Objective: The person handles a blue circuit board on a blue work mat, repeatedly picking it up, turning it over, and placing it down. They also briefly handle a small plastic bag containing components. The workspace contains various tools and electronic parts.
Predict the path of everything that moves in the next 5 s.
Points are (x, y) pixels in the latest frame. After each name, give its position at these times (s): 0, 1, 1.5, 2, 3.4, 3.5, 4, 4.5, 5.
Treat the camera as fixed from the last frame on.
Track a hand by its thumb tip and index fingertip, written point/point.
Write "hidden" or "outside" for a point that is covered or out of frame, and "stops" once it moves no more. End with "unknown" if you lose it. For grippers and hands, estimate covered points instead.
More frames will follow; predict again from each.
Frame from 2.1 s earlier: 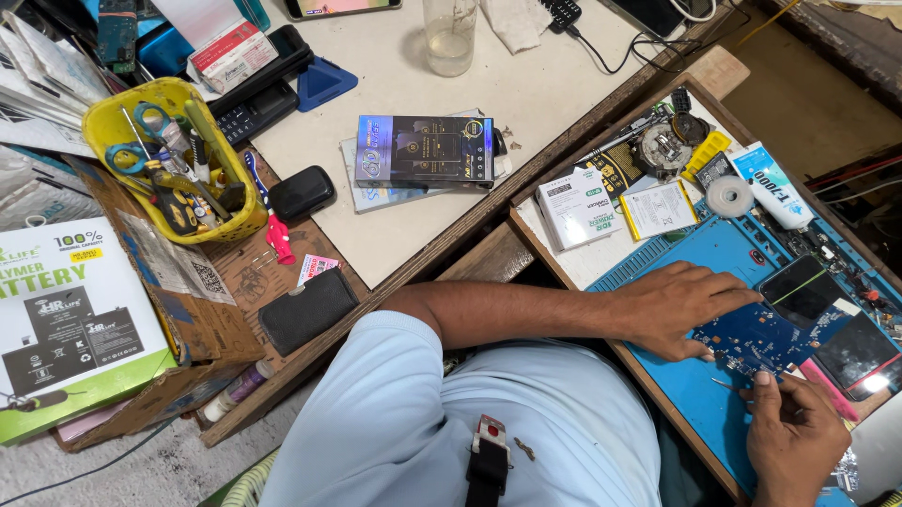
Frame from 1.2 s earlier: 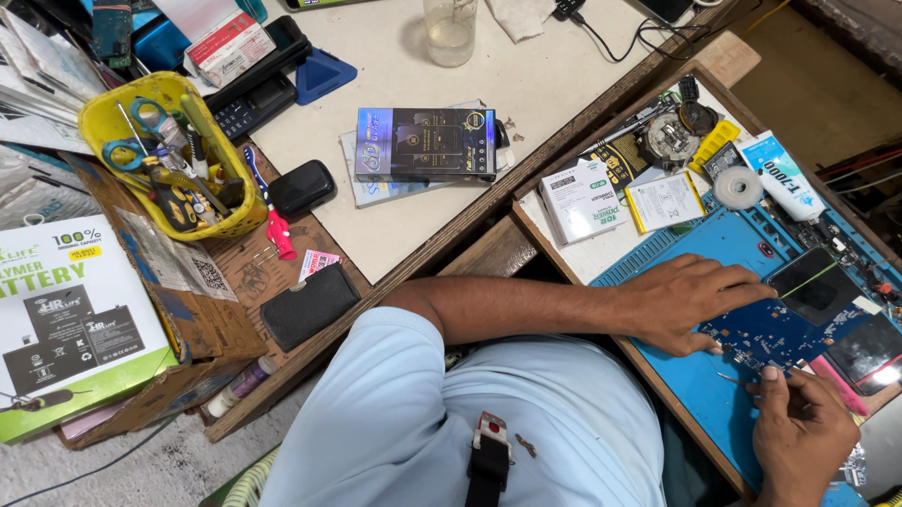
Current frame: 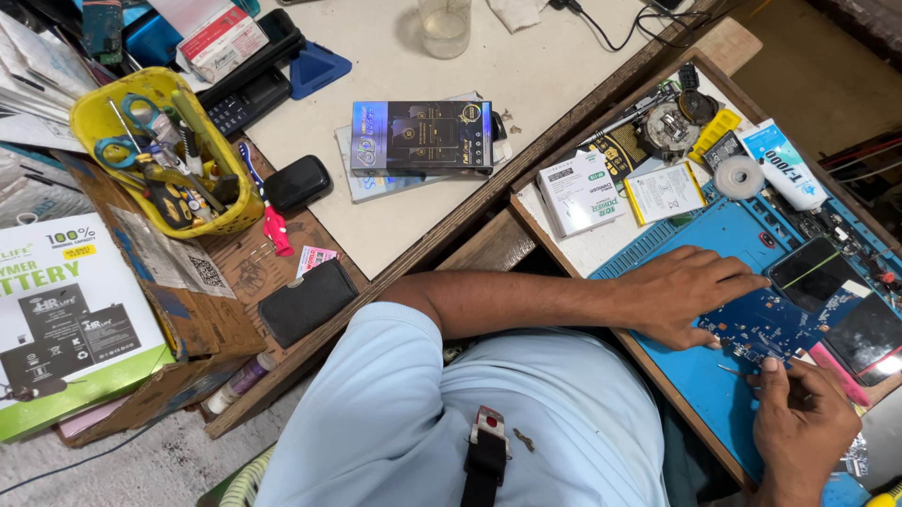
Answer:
right hand: (772, 365)/(768, 370) (773, 368)/(769, 372) (770, 368)/(766, 372) (768, 368)/(765, 372) (770, 370)/(767, 372) (771, 369)/(766, 373) (770, 371)/(767, 374) (769, 369)/(767, 368) (791, 382)/(805, 377)

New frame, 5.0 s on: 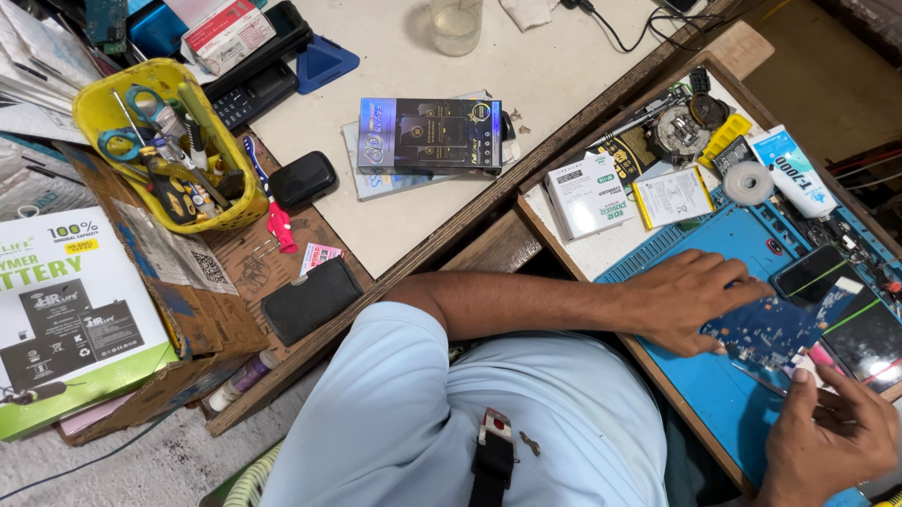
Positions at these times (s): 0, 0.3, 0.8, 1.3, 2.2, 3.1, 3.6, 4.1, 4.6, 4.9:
blue circuit board: (767, 331) (766, 323) (790, 327) (807, 332) (791, 335) (807, 336) (799, 336) (823, 340) (790, 322) (773, 316)
left hand: (719, 354)/(771, 287) (726, 350)/(774, 278) (749, 354)/(803, 286) (752, 353)/(825, 293) (741, 358)/(819, 303) (774, 363)/(827, 303) (767, 359)/(813, 299) (762, 367)/(822, 305) (730, 369)/(804, 295) (744, 364)/(795, 288)
right hand: (801, 384)/(815, 380) (773, 380)/(788, 373) (799, 376)/(818, 372) (799, 375)/(823, 370) (796, 376)/(817, 360) (853, 402)/(874, 388) (834, 403)/(852, 388) (793, 394)/(809, 376) (751, 367)/(759, 357) (756, 357)/(764, 348)

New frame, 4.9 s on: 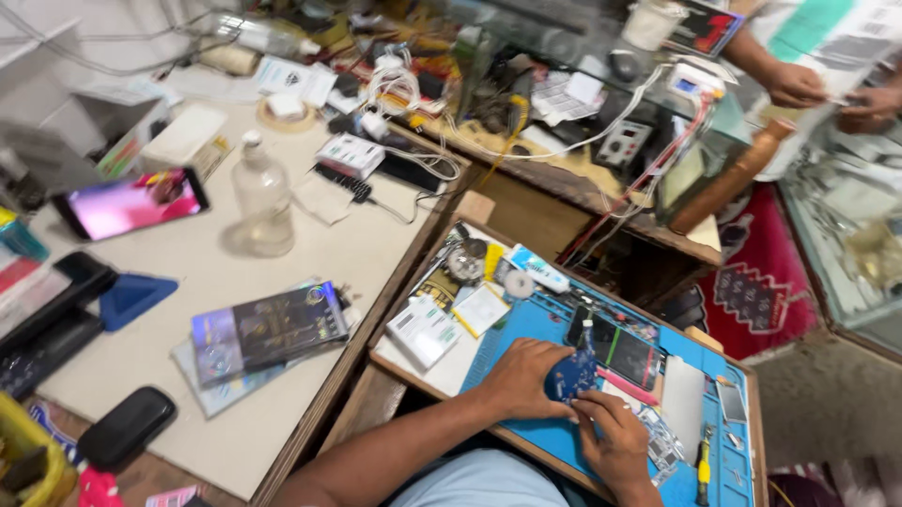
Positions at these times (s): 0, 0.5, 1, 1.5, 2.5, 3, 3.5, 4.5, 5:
blue circuit board: (571, 376) (578, 389) (590, 391) (605, 381) (610, 380) (600, 377) (596, 386) (585, 376) (582, 377)
left hand: (573, 421)/(571, 351) (571, 435)/(579, 361) (575, 426)/(593, 366) (591, 423)/(607, 356) (587, 411)/(610, 352) (583, 409)/(601, 350) (583, 415)/(593, 355) (581, 404)/(591, 350) (577, 408)/(579, 349)
right hand: (578, 412)/(578, 402) (578, 425)/(579, 419) (579, 423)/(578, 413) (600, 425)/(605, 411) (659, 420)/(671, 375) (592, 427)/(596, 416) (644, 402)/(661, 388) (598, 414)/(606, 399) (594, 415)/(600, 404)

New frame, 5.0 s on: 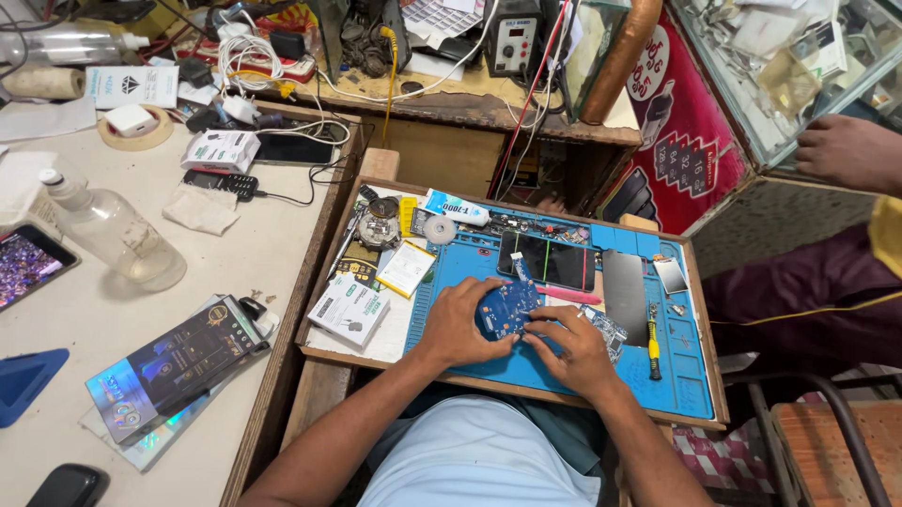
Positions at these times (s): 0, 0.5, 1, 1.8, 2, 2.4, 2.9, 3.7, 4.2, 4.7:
blue circuit board: (507, 308) (509, 312) (525, 322) (525, 323) (514, 323) (519, 317) (531, 311) (521, 317) stops
left hand: (510, 340)/(497, 283) (511, 343)/(503, 288) (517, 355)/(512, 291) (513, 356)/(511, 295) (502, 364)/(501, 299) (500, 360)/(502, 328) (516, 344)/(509, 330) (519, 351)/(513, 294) stops
right hand: (528, 340)/(529, 327) (529, 340)/(531, 332) (548, 331)/(558, 292) (542, 337)/(556, 302) (535, 339)/(546, 311) (538, 335)/(550, 312) (542, 333)/(550, 315) (551, 330)/(552, 307) (543, 348)/(544, 336) (547, 346)/(544, 335)

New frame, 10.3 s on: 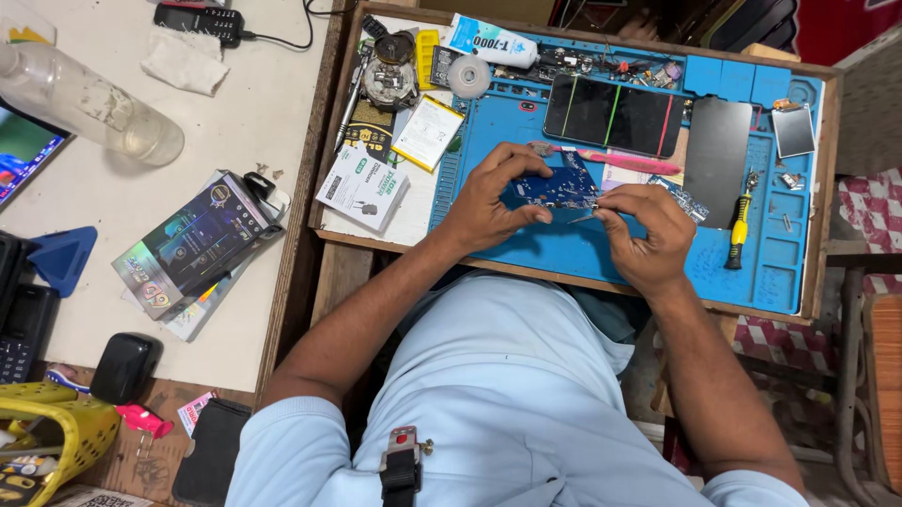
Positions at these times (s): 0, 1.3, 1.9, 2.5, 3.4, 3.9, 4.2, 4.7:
blue circuit board: (555, 186) (538, 198) stops
left hand: (549, 226)/(546, 174) (529, 237)/(532, 183) (532, 244)/(537, 185) (537, 252)/(547, 168) (540, 243)/(550, 169) stops
right hand: (593, 203)/(604, 196) (575, 223)/(577, 220) (574, 218)/(576, 215) (546, 237)/(548, 225) (548, 230)/(552, 222) stops

